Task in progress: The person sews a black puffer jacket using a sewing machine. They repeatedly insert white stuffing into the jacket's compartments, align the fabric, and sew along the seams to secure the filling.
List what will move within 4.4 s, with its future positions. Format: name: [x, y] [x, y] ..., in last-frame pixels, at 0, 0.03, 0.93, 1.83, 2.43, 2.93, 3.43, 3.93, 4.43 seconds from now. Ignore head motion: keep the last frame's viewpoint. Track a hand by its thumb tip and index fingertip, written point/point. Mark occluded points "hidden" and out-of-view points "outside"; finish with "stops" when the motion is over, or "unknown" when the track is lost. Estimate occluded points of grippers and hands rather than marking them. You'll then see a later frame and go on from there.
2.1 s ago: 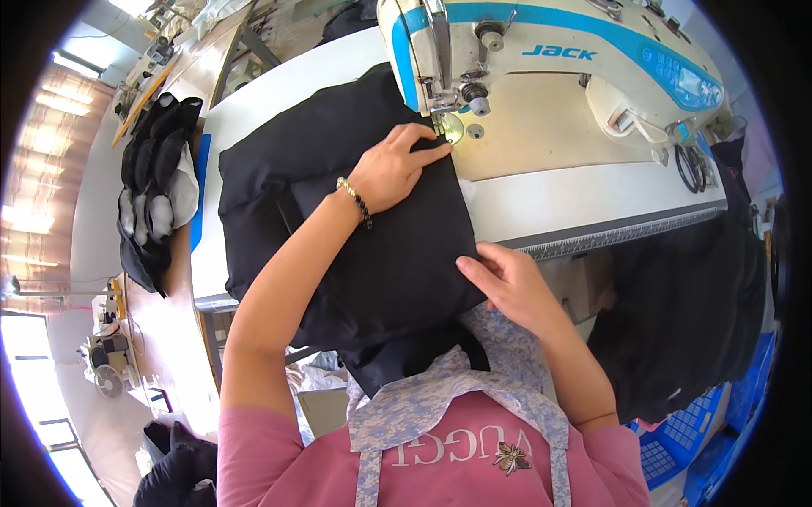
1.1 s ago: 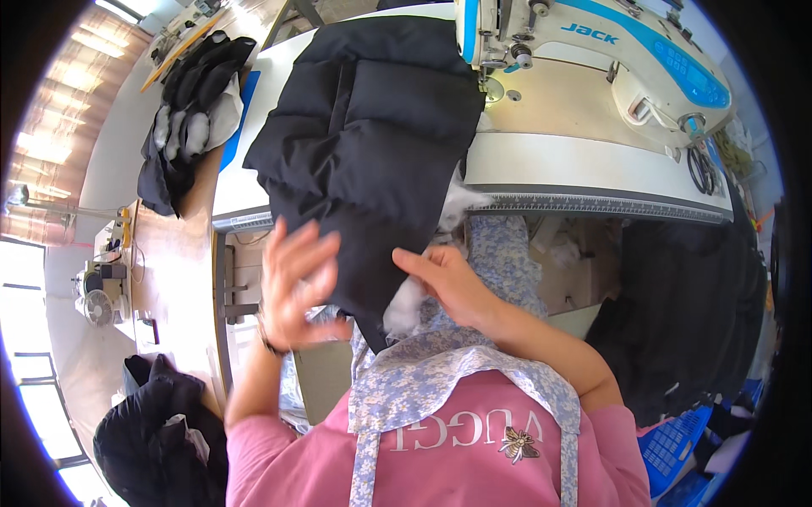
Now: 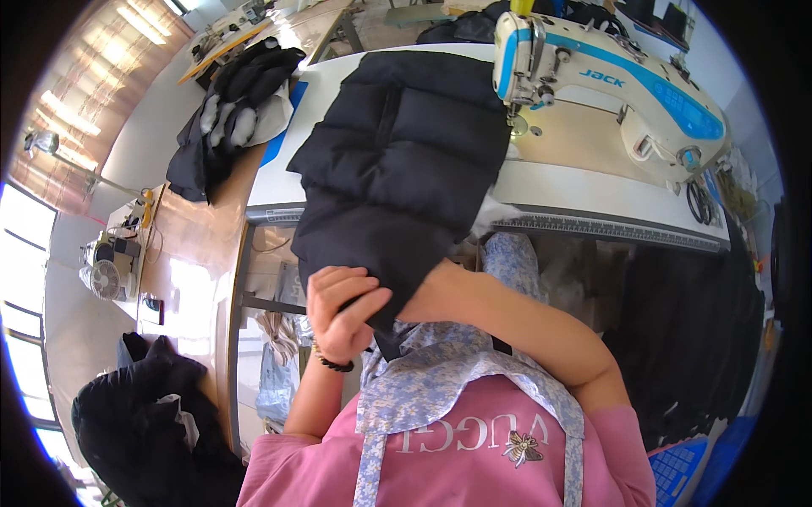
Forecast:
black quilted jacket panel: [400, 171] [400, 171] [416, 154] [409, 169] [421, 190] [421, 175] [424, 158] [427, 131] [433, 136]
left hand: [366, 302]/[375, 288] [359, 298]/[364, 284] [299, 317]/[298, 300] [335, 340]/[348, 335] [501, 228]/[515, 204] [496, 201]/[511, 188] [495, 161]/[509, 151] [490, 161]/[507, 149] [491, 211]/[512, 193]
right hand: [372, 295]/[350, 273] [372, 297]/[349, 276] [525, 182]/[510, 156] [490, 176]/[486, 164] [503, 306]/[487, 295] [514, 281]/[498, 270] [518, 220]/[499, 209] [512, 230]/[499, 209] [503, 285]/[495, 275]

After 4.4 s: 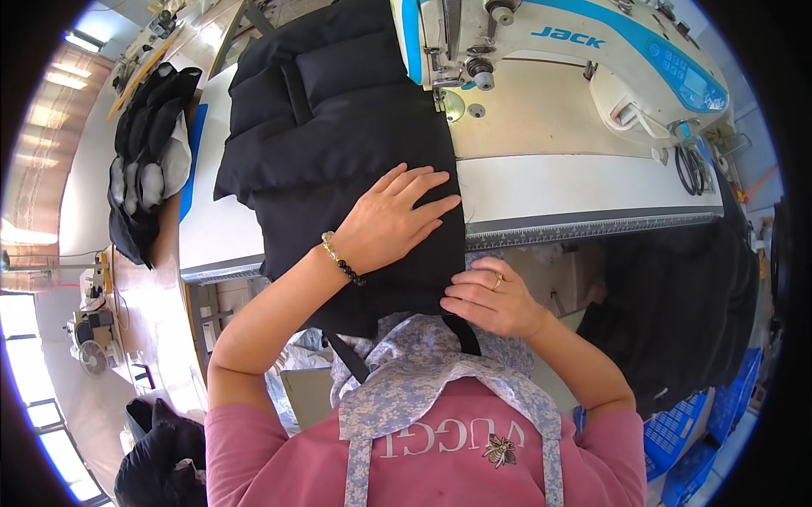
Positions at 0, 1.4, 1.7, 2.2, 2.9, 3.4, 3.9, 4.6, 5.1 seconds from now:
black quilted jacket panel: [345, 146] [344, 133] [338, 115] [329, 91] [316, 86] [300, 86] [251, 282] [731, 382] [683, 298]
left hand: [433, 223]/[456, 199] [425, 246]/[448, 223] [424, 208]/[446, 188] [410, 152]/[436, 139] [415, 128]/[437, 115] [359, 133]/[356, 125] [130, 356]/[130, 332] [710, 365]/[743, 356] [560, 303]/[583, 302]
right hand: [459, 308]/[447, 302] [477, 245]/[465, 234] [478, 209]/[463, 198] [466, 156]/[453, 150] [479, 142]/[457, 130] [499, 176]/[472, 158] [409, 183]/[371, 150] unknown

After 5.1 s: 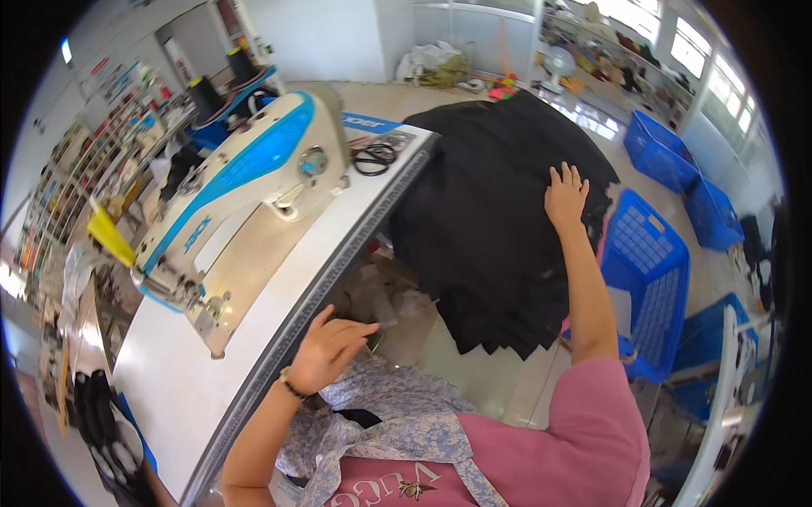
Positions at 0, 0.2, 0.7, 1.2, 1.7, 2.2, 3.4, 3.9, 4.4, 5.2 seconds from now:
black quilted jacket panel: [501, 215] [488, 232] stops
black quilted jacket panel: [99, 431] [99, 431] [99, 431] [105, 444] [154, 445] [224, 433] [226, 428] [216, 414] [219, 399] [227, 390]
left hand: [358, 345]/[372, 328] [278, 347]/[283, 326] [152, 478]/[136, 478] [128, 497]/[125, 496] [190, 425]/[185, 422] [157, 370]/[155, 370] [126, 365]/[124, 363] [146, 332]/[144, 329] [202, 302]/[202, 299] [223, 330]/[231, 311]
right hand: [541, 188]/[545, 169] [410, 239]/[399, 235] [235, 373]/[229, 376] [242, 362]/[238, 366] [170, 385]/[194, 397] [291, 389]/[288, 395] [219, 433]/[222, 414] [223, 387]/[205, 345] [256, 368]/[242, 352] [252, 341]/[244, 326]

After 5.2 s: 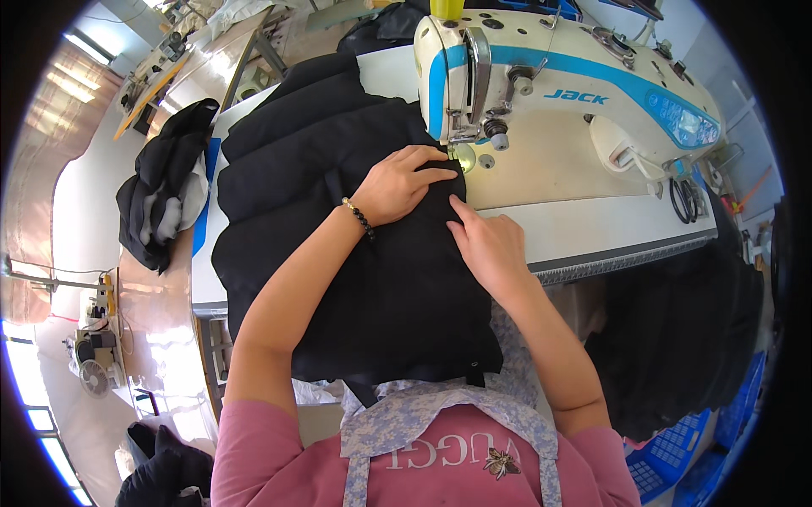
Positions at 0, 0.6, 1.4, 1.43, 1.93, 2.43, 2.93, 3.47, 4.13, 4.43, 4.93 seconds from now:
black quilted jacket panel: [349, 228] [350, 224] [343, 243] [343, 237] [346, 212] [350, 203] [350, 215] [350, 216] [353, 219] [357, 222] [356, 232]
left hand: [422, 182]/[453, 173] [351, 243]/[365, 211] [378, 349]/[390, 325] [365, 344]/[384, 320] [316, 318]/[321, 294] [341, 319]/[334, 318] [364, 334]/[359, 332] [379, 348]/[374, 340] [379, 351]/[376, 342] [377, 375]/[411, 357] [428, 375]/[443, 367]
right hand: [451, 224]/[453, 201] [485, 328]/[494, 310] [416, 356]/[410, 392] [419, 355]/[411, 387] [457, 208]/[461, 188] [440, 197]/[444, 184] [448, 200]/[453, 189] [445, 206]/[451, 195] [445, 209]/[453, 203] [462, 222]/[466, 218] [468, 331]/[448, 324]

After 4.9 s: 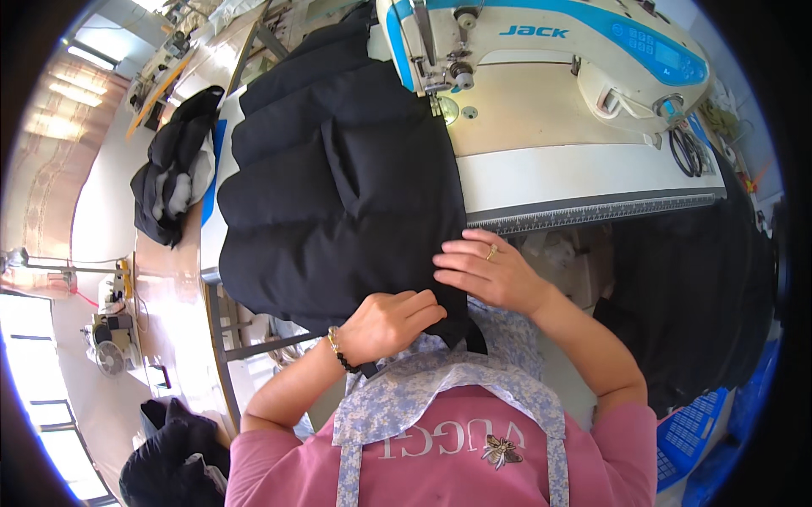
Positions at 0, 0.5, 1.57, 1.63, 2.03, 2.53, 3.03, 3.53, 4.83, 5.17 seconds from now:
black quilted jacket panel: [345, 184] [342, 185] [331, 144] [331, 143] [325, 130] [319, 138] [335, 236] [360, 250] [364, 249] [372, 248]
left hand: [420, 326]/[434, 316] [444, 241]/[461, 215] [430, 165]/[448, 154] [430, 164]/[446, 154] [425, 141]/[442, 132] [340, 122]/[331, 100] [384, 296]/[385, 273] [395, 122]/[374, 114] [408, 119]/[405, 115] [424, 124]/[415, 122]
right hand: [461, 281]/[440, 273] [472, 301]/[448, 289] [463, 218]/[446, 209] [464, 215]/[447, 207] [465, 195]/[443, 184] [479, 187]/[453, 177] [418, 241]/[392, 203] [427, 293]/[406, 274] [417, 231]/[421, 184] [433, 240]/[436, 198]

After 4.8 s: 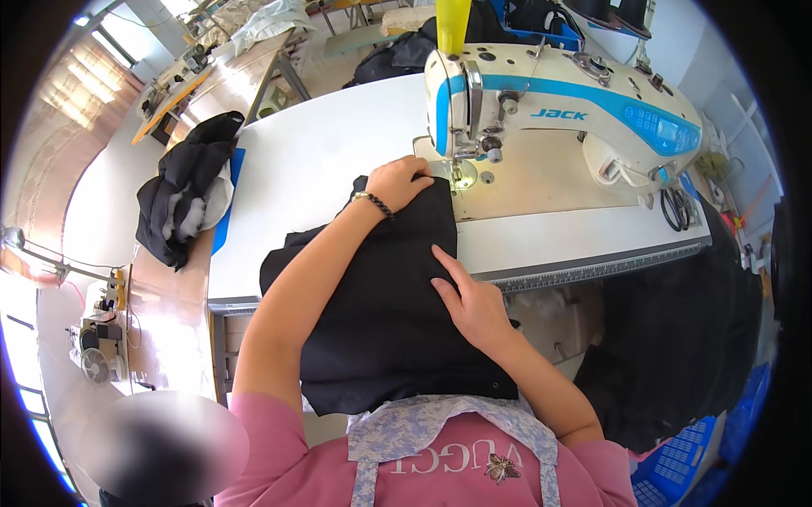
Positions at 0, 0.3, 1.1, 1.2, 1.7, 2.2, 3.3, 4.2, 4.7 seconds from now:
black quilted jacket panel: [381, 298] [387, 297] [394, 290] [392, 289] [394, 279] [395, 273] [368, 286] [348, 260] [358, 275]
left hand: [429, 176]/[425, 172] [442, 182]/[432, 178] [447, 212]/[458, 198] [452, 248]/[468, 231] [447, 212]/[464, 201] [443, 197]/[458, 184] [313, 364]/[309, 357] [374, 202]/[360, 169] [385, 144]/[373, 141]
right hand: [434, 285]/[441, 242] [446, 293]/[453, 256] [464, 313]/[465, 273] [466, 316]/[465, 278] [473, 294]/[470, 262] [476, 270]/[473, 250] [381, 183]/[386, 165] [483, 384]/[495, 378] [420, 317]/[406, 281]

